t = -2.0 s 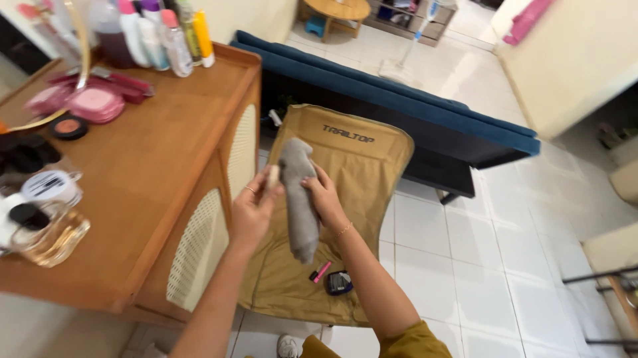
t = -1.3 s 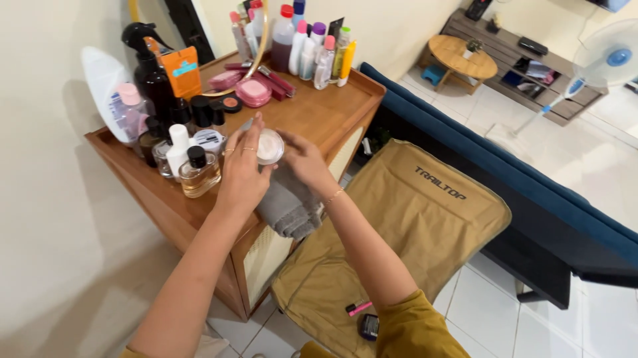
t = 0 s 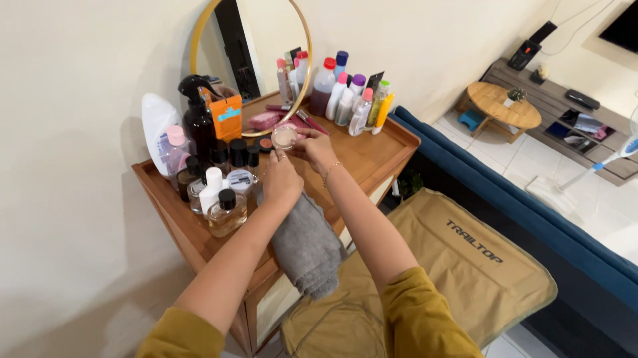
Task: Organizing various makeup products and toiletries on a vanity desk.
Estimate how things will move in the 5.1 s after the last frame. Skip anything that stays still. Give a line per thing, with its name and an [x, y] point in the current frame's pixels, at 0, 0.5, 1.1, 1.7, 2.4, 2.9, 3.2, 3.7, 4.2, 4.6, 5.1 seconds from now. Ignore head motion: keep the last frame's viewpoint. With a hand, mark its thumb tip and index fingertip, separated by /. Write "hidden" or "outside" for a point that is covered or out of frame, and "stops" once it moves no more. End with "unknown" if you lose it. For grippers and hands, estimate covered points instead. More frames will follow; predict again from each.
round clear powder compact: [285, 136] [289, 118] [283, 125] [281, 123] [264, 131] [259, 133] stops
left hand: [290, 171]/[276, 147] [286, 161]/[269, 135] [280, 161]/[267, 141] [284, 164]/[266, 143] [280, 165]/[260, 149] [279, 163]/[254, 147] [279, 164]/[256, 145] [279, 165]/[254, 146] stops
right hand: [294, 141]/[295, 131] [299, 119]/[299, 115] [294, 127]/[294, 124] [291, 124]/[291, 120] [276, 134]/[275, 127] [269, 136]/[267, 131] [267, 136]/[264, 133] [267, 143]/[262, 136] [269, 145]/[265, 139] [269, 152]/[268, 141] [269, 147]/[268, 142]

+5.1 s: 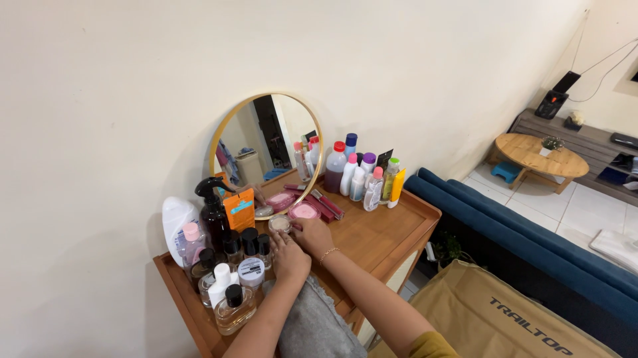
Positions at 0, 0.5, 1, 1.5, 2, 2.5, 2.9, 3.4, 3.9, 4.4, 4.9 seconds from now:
gray cloth: [315, 326] [315, 326] [315, 326] [327, 337] outside outside outside outside outside outside outside
left hand: [299, 251]/[277, 230] [299, 252]/[277, 228] [299, 241]/[287, 221] [317, 286]/[301, 253] [411, 351]/[398, 334] outside outside outside outside outside outside
right hand: [290, 228]/[290, 223] [290, 227]/[289, 221] [301, 262]/[293, 256] [336, 282]/[339, 258] outside/[443, 337] outside outside outside outside outside outside

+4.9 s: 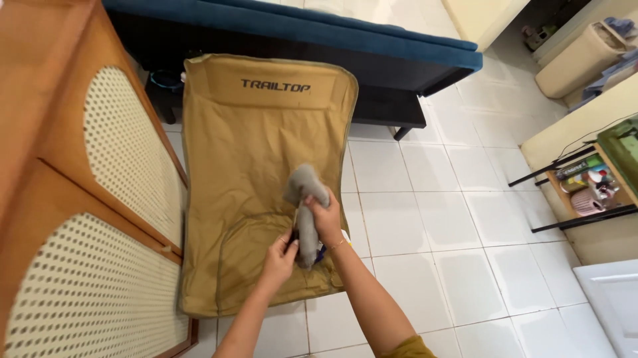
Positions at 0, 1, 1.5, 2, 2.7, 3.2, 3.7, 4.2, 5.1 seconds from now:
gray cloth: [306, 211] [288, 218] [293, 224] [295, 214] [303, 221] [316, 217] [295, 218] [297, 216] outside
small glass bottle with black cap: [295, 231] [267, 211] [276, 193] [272, 207] [281, 209] [284, 210] [275, 206] [266, 202] outside
left hand: [296, 241]/[295, 226] [277, 227]/[266, 211] [274, 212]/[271, 197] [280, 216]/[275, 199] [290, 218]/[290, 199] [299, 223]/[291, 202] [277, 206]/[277, 192] [270, 210]/[264, 195] outside
right hand: [308, 196]/[310, 188] [289, 204]/[295, 181] [298, 192]/[297, 188] [299, 196]/[306, 167] [307, 208]/[315, 177] [320, 189]/[312, 166] [300, 209]/[307, 170] [305, 189]/[309, 169] outside

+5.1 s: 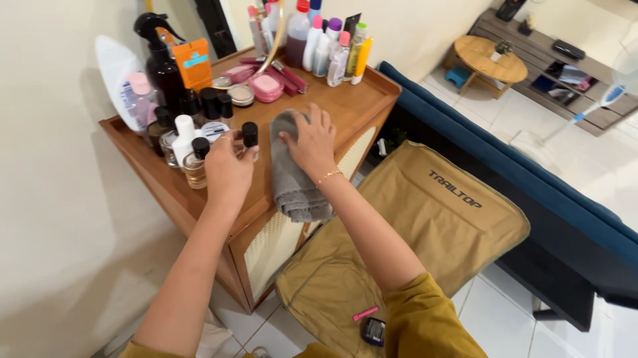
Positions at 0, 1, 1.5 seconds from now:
gray cloth: [294, 169] [300, 169] [361, 232]
small glass bottle with black cap: [250, 142] [228, 139] [228, 139]
left hand: [255, 147]/[241, 134] [266, 169]/[257, 138] [318, 182]/[306, 155]
right hand: [284, 134]/[292, 110] [306, 149]/[302, 126] [369, 208]/[370, 194]

